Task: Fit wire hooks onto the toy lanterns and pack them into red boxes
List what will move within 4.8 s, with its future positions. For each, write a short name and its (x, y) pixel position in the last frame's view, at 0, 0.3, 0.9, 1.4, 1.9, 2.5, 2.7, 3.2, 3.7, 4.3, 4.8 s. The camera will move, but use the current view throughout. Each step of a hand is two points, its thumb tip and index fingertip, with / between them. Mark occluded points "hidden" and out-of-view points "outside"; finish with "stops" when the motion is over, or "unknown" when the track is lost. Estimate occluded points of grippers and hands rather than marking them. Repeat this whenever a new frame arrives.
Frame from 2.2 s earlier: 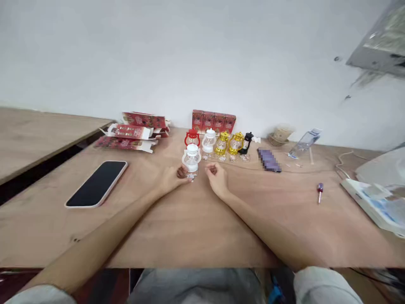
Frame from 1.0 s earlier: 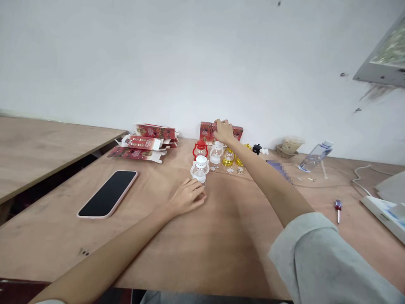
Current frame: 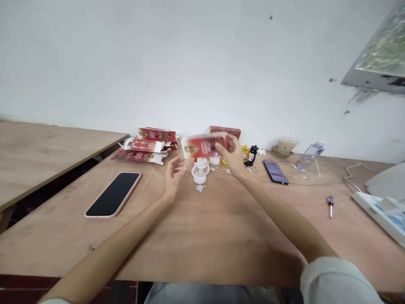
red lantern box: (205, 145) (215, 188) (206, 185) (209, 186) (211, 184) (181, 156) (184, 159) (191, 153) (229, 135) (231, 136) (230, 144)
round black toy lantern: hidden hidden hidden hidden hidden (239, 170) (229, 171) (223, 168) (231, 169) stops
thin wire hook: hidden hidden hidden hidden hidden (255, 167) (239, 161) hidden hidden hidden hidden
left hand: (187, 167)/(182, 159) (208, 184)/(203, 178) (198, 178)/(197, 179) (199, 180)/(197, 178) (205, 187)/(196, 173) (172, 166)/(164, 157) (176, 166)/(165, 155) (192, 164)/(169, 142) (225, 152)/(212, 126) (217, 146)/(212, 136) (214, 146)/(219, 133)
right hand: (216, 144)/(221, 133) (230, 187)/(228, 179) (240, 181)/(237, 173) (231, 188)/(231, 199) (228, 186)/(227, 188) (255, 160)/(254, 162) (236, 157)/(235, 159) (227, 152)/(228, 147) (236, 160)/(242, 120) (237, 146)/(235, 127) (243, 154)/(228, 133)

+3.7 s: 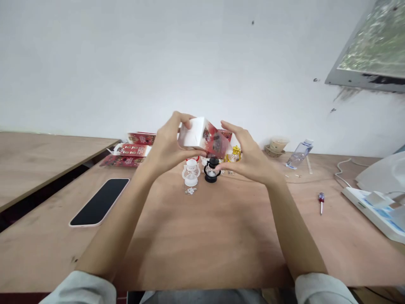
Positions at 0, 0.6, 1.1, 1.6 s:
red lantern box: (206, 137) (211, 138) (212, 146) (212, 156)
left hand: (207, 154)/(192, 129) (200, 148)/(194, 138) (198, 148)/(202, 135) (192, 156)/(206, 146)
right hand: (217, 161)/(222, 121) (222, 147)/(218, 129) (229, 154)/(212, 135) (228, 162)/(208, 143)

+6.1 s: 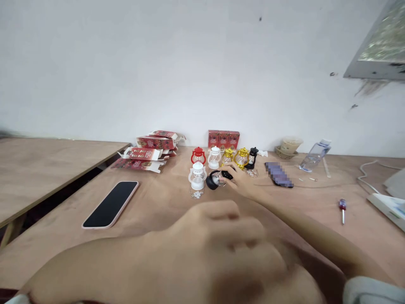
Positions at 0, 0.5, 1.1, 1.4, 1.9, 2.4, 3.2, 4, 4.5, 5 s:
round black toy lantern: (218, 178) (216, 201) (208, 198) (203, 195) (201, 197) (204, 205) (176, 188) (199, 208) (190, 195) (191, 196)
thin wire hook: hidden hidden (225, 191) (222, 191) (223, 198) (221, 200) (221, 185) (217, 191) stops
small white battery cover: hidden hidden (197, 205) (193, 202) hidden hidden (177, 187) (205, 210) (196, 194) (197, 196)
left hand: (229, 276)/(257, 274) (213, 210)/(210, 202) (206, 209)/(201, 198) (201, 204)/(197, 193) (189, 192)/(192, 191) (198, 199)/(195, 197) (186, 188)/(177, 176) (200, 210)/(207, 196) (193, 200)/(195, 184) (194, 200)/(196, 185)
right hand: (220, 178)/(217, 172) (227, 193)/(223, 193) (226, 193)/(224, 197) (222, 195)/(224, 200) (225, 192)/(224, 202) (225, 196)/(224, 204) (218, 194)/(217, 197) (209, 208)/(206, 209) (216, 194)/(215, 198) (216, 191)/(214, 194)

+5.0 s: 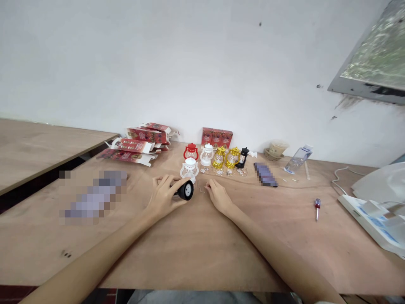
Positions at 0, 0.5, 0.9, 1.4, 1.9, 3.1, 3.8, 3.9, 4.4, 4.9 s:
round black toy lantern: (183, 190) (189, 197) (188, 197) (189, 199) (190, 199) (189, 205) (189, 201) stops
small white battery cover: (189, 190) (194, 197) (193, 197) (194, 199) (195, 199) (194, 205) (194, 201) (194, 200) (199, 194) (202, 188)
left hand: (185, 194)/(189, 179) (190, 201)/(195, 185) (191, 202)/(195, 186) (193, 204)/(194, 188) (193, 204)/(196, 189) (190, 208)/(197, 193) (191, 206)/(196, 190) (191, 205)/(195, 188) (189, 202)/(192, 186) (190, 203)/(191, 191)
right hand: (207, 187)/(206, 190) (199, 200)/(198, 199) (198, 203)/(193, 200) (197, 205)/(194, 204) (197, 207)/(192, 208) (194, 209)/(194, 198) (198, 204)/(196, 202) (198, 203)/(197, 203) (205, 186)/(206, 187) (198, 200)/(196, 199)

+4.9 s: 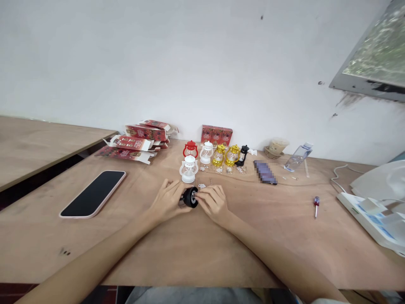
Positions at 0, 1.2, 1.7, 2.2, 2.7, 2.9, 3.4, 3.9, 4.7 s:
round black toy lantern: (189, 197) (189, 199) (189, 198) (188, 196) (189, 195) (190, 196) (188, 190) (180, 185) (186, 192)
left hand: (190, 201)/(191, 188) (192, 203)/(192, 190) (192, 203)/(192, 191) (190, 201)/(190, 188) (191, 201)/(191, 188) (192, 200)/(193, 187) (192, 197)/(203, 199) (186, 191)/(197, 185) (190, 198)/(202, 197)
right hand: (197, 198)/(195, 196) (199, 199)/(196, 199) (198, 198)/(197, 198) (209, 183)/(210, 187) (208, 184)/(207, 186) (202, 189)/(198, 192) (198, 197)/(193, 194) (201, 191)/(198, 191) (199, 180)/(201, 187)

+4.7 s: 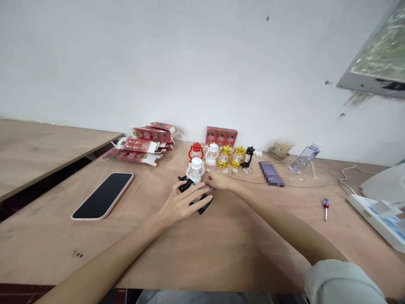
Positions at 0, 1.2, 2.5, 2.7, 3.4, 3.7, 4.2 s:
round black toy lantern: (195, 194) (213, 167) stops
left hand: (199, 200)/(211, 199) (209, 226)/(218, 212) (209, 227)/(216, 206) (209, 226)/(216, 206) (210, 225)/(215, 206) (210, 225)/(215, 206) (208, 221)/(214, 206)
right hand: (206, 181)/(208, 188) (211, 161)/(212, 154) (210, 166)/(211, 158) stops

